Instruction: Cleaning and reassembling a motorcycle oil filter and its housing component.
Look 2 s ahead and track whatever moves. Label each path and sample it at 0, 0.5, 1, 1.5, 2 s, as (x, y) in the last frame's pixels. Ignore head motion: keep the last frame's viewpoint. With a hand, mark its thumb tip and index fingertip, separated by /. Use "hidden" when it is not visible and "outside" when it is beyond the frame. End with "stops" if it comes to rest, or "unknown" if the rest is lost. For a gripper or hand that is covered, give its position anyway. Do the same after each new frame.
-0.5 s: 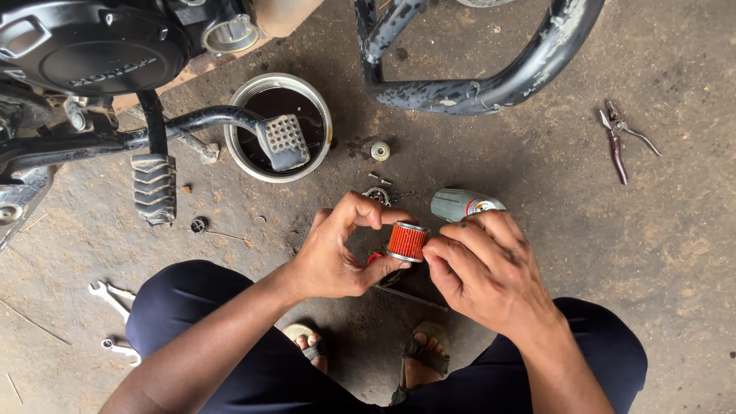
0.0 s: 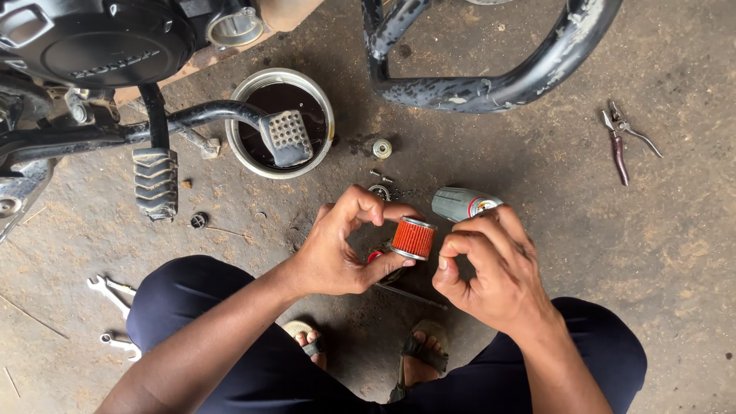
orange pleated oil filter: (413, 238) (390, 193) (399, 194) (343, 165) (371, 162)
left hand: (408, 260)/(376, 221) (391, 217)/(358, 182) (403, 216)/(367, 176) (352, 188)/(305, 164) (360, 197)/(316, 155)
right hand: (438, 251)/(452, 248) (423, 267)/(415, 230) (407, 268)/(409, 260) (390, 213)/(391, 204) (391, 177)/(401, 154)

